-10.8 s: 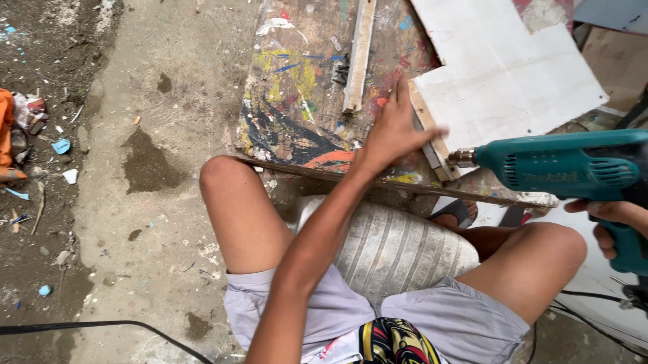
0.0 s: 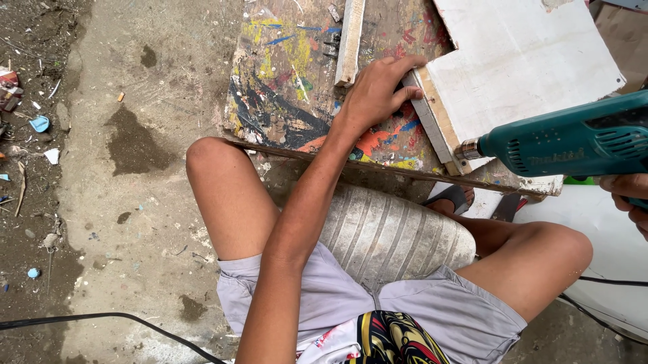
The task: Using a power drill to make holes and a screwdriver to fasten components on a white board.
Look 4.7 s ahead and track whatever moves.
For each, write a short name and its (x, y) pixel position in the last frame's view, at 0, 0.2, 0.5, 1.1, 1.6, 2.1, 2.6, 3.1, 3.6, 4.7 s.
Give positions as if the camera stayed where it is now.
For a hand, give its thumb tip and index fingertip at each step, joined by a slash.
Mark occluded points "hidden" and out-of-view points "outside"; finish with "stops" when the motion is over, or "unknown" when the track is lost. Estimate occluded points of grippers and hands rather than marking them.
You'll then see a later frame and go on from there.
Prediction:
teal power drill: hidden (570, 140) (566, 140) (562, 143) (560, 155) (562, 156) (562, 156) (562, 152) (563, 151) (557, 65)
white notched board: (521, 66) (522, 66) (518, 65) (518, 64) (513, 60) (516, 59) (516, 63) (517, 60) (519, 61) (500, 21)
short grey wooden strip: (429, 123) (429, 123) (427, 124) (426, 125) (426, 129) (433, 146) (434, 150) (434, 147) (434, 147) (427, 138)
left hand: (422, 94)/(424, 62) (422, 95)/(424, 63) (422, 97)/(420, 67) (419, 100)/(417, 72) (413, 98)/(415, 75) (453, 125)/(417, 71) (453, 126)/(418, 70) (454, 124)/(416, 71) (453, 124)/(415, 71) (448, 124)/(410, 66)

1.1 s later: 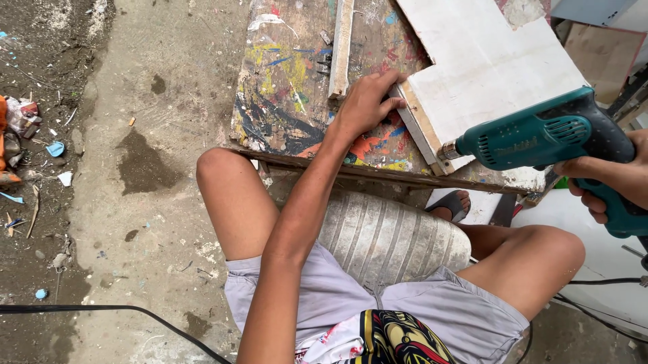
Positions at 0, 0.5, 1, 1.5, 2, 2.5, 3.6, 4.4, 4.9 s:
teal power drill: (537, 136) (532, 144) (534, 145) (534, 145) (533, 141) (534, 140) (519, 67) (510, 65) (505, 67)
white notched board: (491, 71) (486, 67) (488, 66) (489, 70) (489, 67) (491, 68) (471, 35) stops
short grey wooden strip: (415, 128) (415, 132) (423, 148) (424, 151) (424, 148) (424, 148) (417, 140) (412, 132) (412, 133)
left hand: (407, 107)/(404, 82) (401, 105)/(401, 84) (439, 127)/(404, 81) (439, 128)/(405, 81) (439, 126)/(403, 82) (439, 126)/(402, 82) (435, 126)/(397, 77) (436, 124)/(389, 81) (435, 124)/(390, 78)
right hand: (553, 164)/(568, 179) (548, 177)/(559, 199) (550, 180)/(562, 198) (550, 175)/(573, 199) (550, 172)/(559, 190) (551, 175)/(558, 187) (534, 102)/(530, 108) (523, 100)/(517, 107) (515, 102)/(512, 111)

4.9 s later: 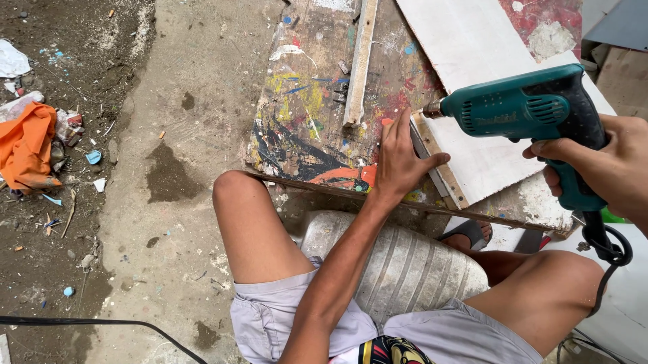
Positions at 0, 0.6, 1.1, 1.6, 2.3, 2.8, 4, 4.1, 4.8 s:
teal power drill: (524, 106) (528, 108) (534, 111) (533, 111) (529, 116) (592, 90) stops
white notched board: (488, 69) (491, 73) (496, 74) (496, 77) (490, 78) (500, 103) (510, 110) stops
short grey wooden strip: (427, 164) (427, 161) (431, 159) (433, 163) (433, 163) (433, 162) (437, 176) (438, 172) (434, 168)
left hand: (451, 157)/(407, 108) (449, 158)/(414, 107) (448, 155)/(420, 117) (449, 171)/(418, 106) (446, 189)/(420, 114) (441, 147)/(417, 106) (435, 142)/(413, 111) (440, 134)/(414, 113) (445, 129)/(417, 108)
right hand: (535, 143)/(532, 151) (537, 144)/(537, 150) (543, 146)/(541, 149) (545, 146)/(541, 146) (539, 153)/(536, 156) (595, 128)/(577, 121) (485, 194)/(475, 201) (473, 197)/(470, 211) (560, 111)/(579, 123)

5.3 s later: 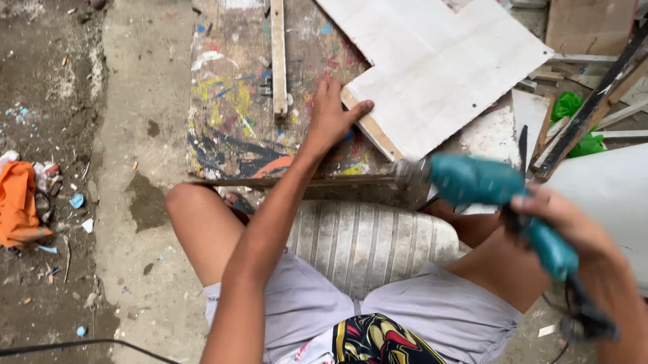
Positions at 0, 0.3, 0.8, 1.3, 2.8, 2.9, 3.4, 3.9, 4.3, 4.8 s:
teal power drill: (484, 184) (398, 231) (375, 235) (375, 236) (375, 230) stops
white notched board: (430, 66) (428, 65) (429, 66) (428, 70) (436, 77) (434, 78) (433, 80) (433, 78) stops
left hand: (371, 102)/(347, 84) (370, 110)/(347, 85) (369, 107)/(347, 79) (367, 107)/(348, 85) (340, 109)/(351, 91) (339, 104)/(347, 91) (341, 111)/(350, 84) (345, 113)/(352, 87) (348, 111)/(353, 93) (350, 111)/(357, 89)
right hand: (512, 205)/(501, 204) (415, 250)/(418, 228) (384, 261)/(405, 243) (387, 257)/(407, 241) (413, 150)/(434, 158) (412, 154)/(434, 161) (419, 158)/(439, 162) (417, 162)/(435, 166) (426, 157)/(442, 163) (427, 159)/(447, 166)

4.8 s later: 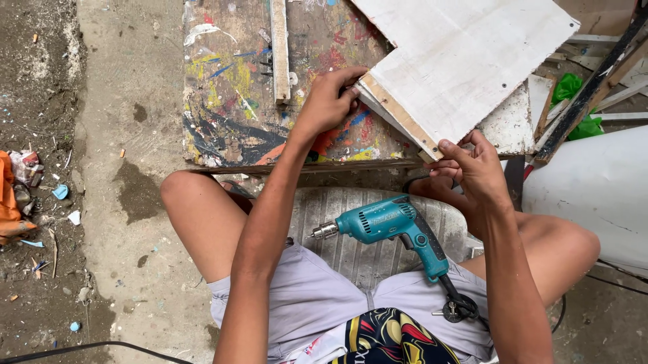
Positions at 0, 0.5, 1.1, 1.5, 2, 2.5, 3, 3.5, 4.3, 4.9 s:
white notched board: (456, 53) (458, 53) (456, 50) (456, 49) (459, 52) (449, 20) (455, 20) (453, 24) (444, 38) (425, 43)
short grey wooden strip: (387, 117) (390, 120) (399, 134) (399, 133) (390, 134) (390, 120) (404, 128) (400, 125) hidden hidden
hand saw with orange handle: (513, 180) (513, 180) (513, 180) (513, 180) (513, 180) (513, 180) hidden hidden (500, 172) (463, 179)
left hand: (359, 91)/(366, 68) (365, 66)/(378, 69) (378, 59)/(374, 71) (368, 64)/(369, 70) (363, 65)/(361, 72) (370, 46)/(359, 64) (381, 47)/(376, 61) (380, 45)/(374, 56) (377, 54)/(370, 65) (365, 52)/(358, 67)
right hand: (442, 143)/(462, 150) (439, 145)/(457, 145) (437, 143)/(464, 143) (436, 143)/(463, 143) (434, 145)/(456, 147) (554, 148)/(550, 157) (447, 137)/(450, 136) (478, 148)/(482, 147) (511, 184)/(512, 187) (520, 183)/(517, 183)

